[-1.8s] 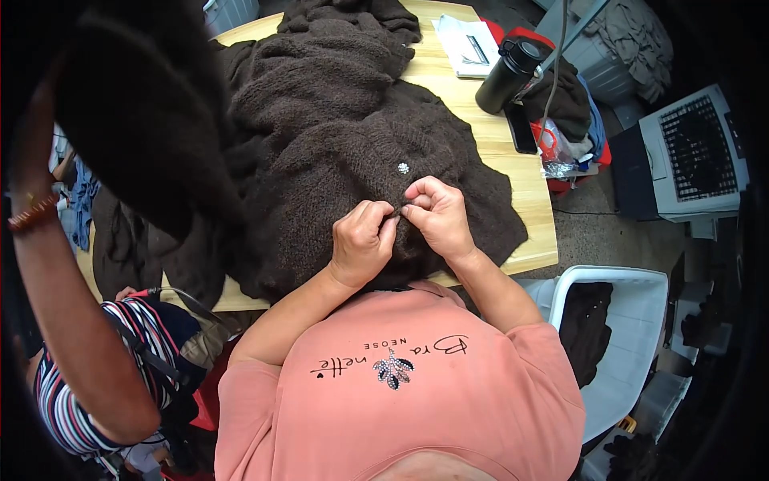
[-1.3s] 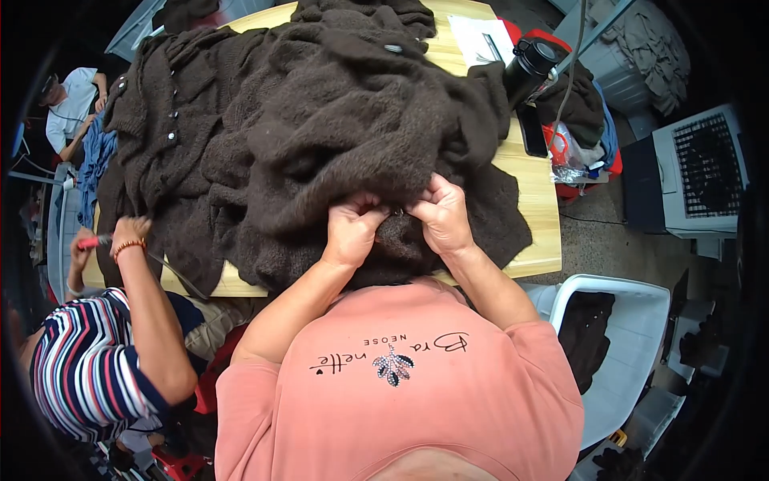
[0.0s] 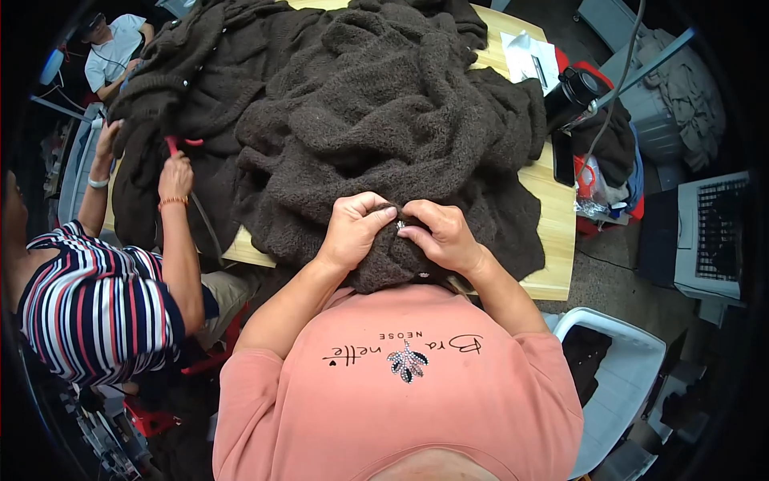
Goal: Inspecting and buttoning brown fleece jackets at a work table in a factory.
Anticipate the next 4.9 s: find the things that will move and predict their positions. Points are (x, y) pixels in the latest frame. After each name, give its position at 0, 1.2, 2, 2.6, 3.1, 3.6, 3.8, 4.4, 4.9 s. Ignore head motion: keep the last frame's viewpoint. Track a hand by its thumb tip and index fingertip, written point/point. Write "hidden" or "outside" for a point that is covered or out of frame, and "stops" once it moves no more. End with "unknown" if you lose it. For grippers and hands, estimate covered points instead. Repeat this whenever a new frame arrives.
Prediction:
brown fleece jacket with silver buttons: (392, 256) (431, 248) (414, 264) (409, 252) (410, 254) (408, 248) (409, 246) (396, 236) (401, 249)
left hand: (392, 209)/(395, 212) (407, 237)/(411, 232) (419, 239)/(427, 238) (406, 232)/(413, 223) (395, 233)/(408, 225) (389, 224)/(405, 213) (390, 223)/(402, 215) (329, 191)/(336, 180) (275, 214)/(272, 211)
right hand: (400, 238)/(403, 214) (483, 242)/(481, 226) (435, 255)/(434, 247) (432, 241)/(424, 230) (427, 244)/(422, 233) (421, 225)/(418, 213) (424, 227)/(423, 210) (465, 248)/(463, 230) (509, 233)/(507, 217)

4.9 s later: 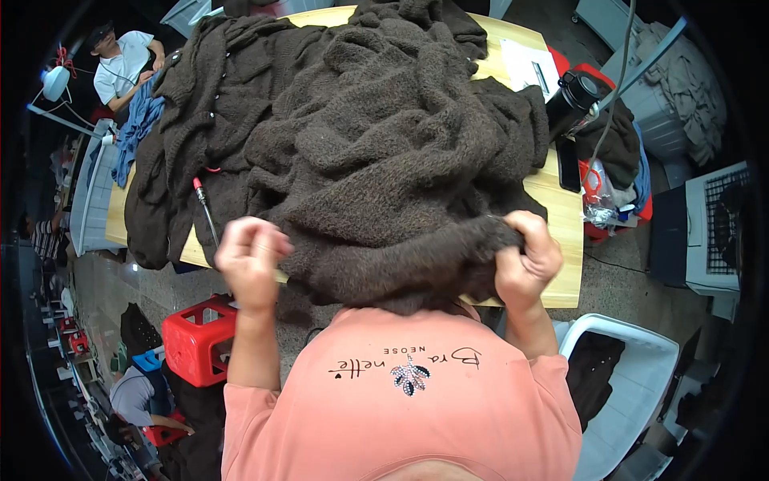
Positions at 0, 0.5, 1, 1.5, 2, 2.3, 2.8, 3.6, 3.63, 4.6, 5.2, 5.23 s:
brown fleece jacket with silver buttons: (402, 265) (434, 254) (413, 253) (421, 253) (410, 265) (408, 274) (424, 264) (446, 261) (446, 259) (413, 266) stops
left hand: (280, 234)/(277, 231) (325, 250)/(336, 239) (357, 202)/(352, 193) (404, 232)/(407, 229) (407, 250)/(407, 247) (412, 260)/(415, 258) (404, 230)/(405, 232) (425, 246)/(424, 242) (429, 252)/(427, 246) (405, 248)/(410, 237) stops
right hand: (509, 244)/(506, 228) (546, 254)/(544, 235) (470, 226)/(465, 221) (472, 234)/(464, 212) (420, 241)/(422, 238) (412, 250)/(415, 248) (450, 275)/(481, 251) (454, 301)/(448, 299) (445, 300)/(439, 297) (432, 251)/(420, 240) (430, 256)/(422, 247) (430, 256)/(423, 247)

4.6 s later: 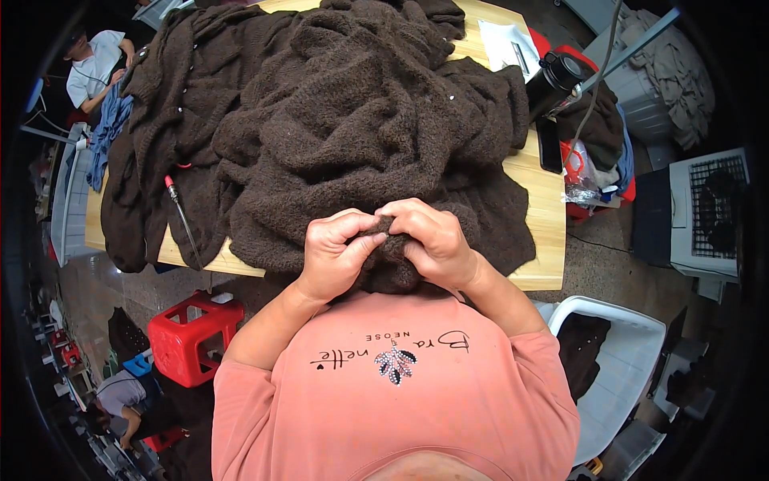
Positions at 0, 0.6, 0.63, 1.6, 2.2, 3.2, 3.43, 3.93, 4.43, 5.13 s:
brown fleece jacket with silver buttons: (390, 256) (391, 260) (391, 260) (392, 271) (385, 258) (385, 268) (387, 265) (391, 249) (371, 253) (391, 265)
left hand: (381, 237)/(385, 225) (383, 240)/(386, 229) (383, 240)/(386, 230) (370, 252)/(379, 247) (356, 240)/(361, 231) (362, 263)/(364, 255) (365, 261)/(375, 257) (338, 235)/(352, 225) (331, 226)/(333, 236) (372, 248)/(372, 244)
right hand: (410, 239)/(396, 229) (408, 244)/(399, 235) (408, 244)/(400, 236) (403, 259)/(394, 254) (388, 249)/(391, 237) (394, 268)/(403, 262) (393, 272)/(395, 262) (411, 232)/(414, 220) (418, 248)/(411, 214) (386, 244)/(389, 245)

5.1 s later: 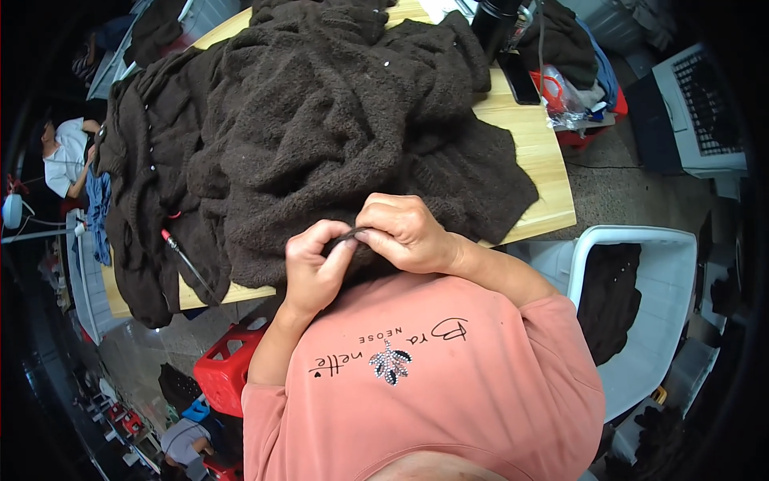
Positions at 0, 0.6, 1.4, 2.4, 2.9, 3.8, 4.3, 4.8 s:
brown fleece jacket with silver buttons: (375, 250) (374, 251) (366, 237) (394, 213) (381, 220) (379, 231) (373, 227) (378, 233)
left hand: (352, 239)/(351, 235) (363, 239)/(363, 240) (308, 217)/(312, 219) (371, 214)/(368, 212) (368, 222)/(374, 217) (360, 226)/(361, 217) (352, 223)/(353, 219) (346, 244)/(350, 238)
right hand: (363, 231)/(365, 231) (365, 228)/(366, 227) (423, 224)/(416, 209) (408, 241)/(405, 239) (385, 235)/(378, 231) (384, 220)/(368, 213) (383, 229)/(376, 224) (415, 199)/(399, 185)

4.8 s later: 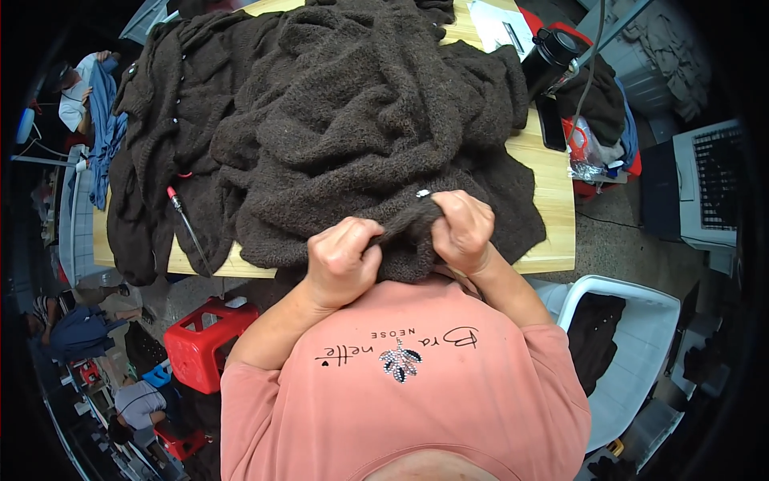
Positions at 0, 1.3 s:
brown fleece jacket with silver buttons: (406, 240) (457, 295)
left hand: (371, 244)/(379, 239) (450, 319)/(467, 317)
right hand: (446, 216)/(437, 199) (402, 332)/(401, 324)

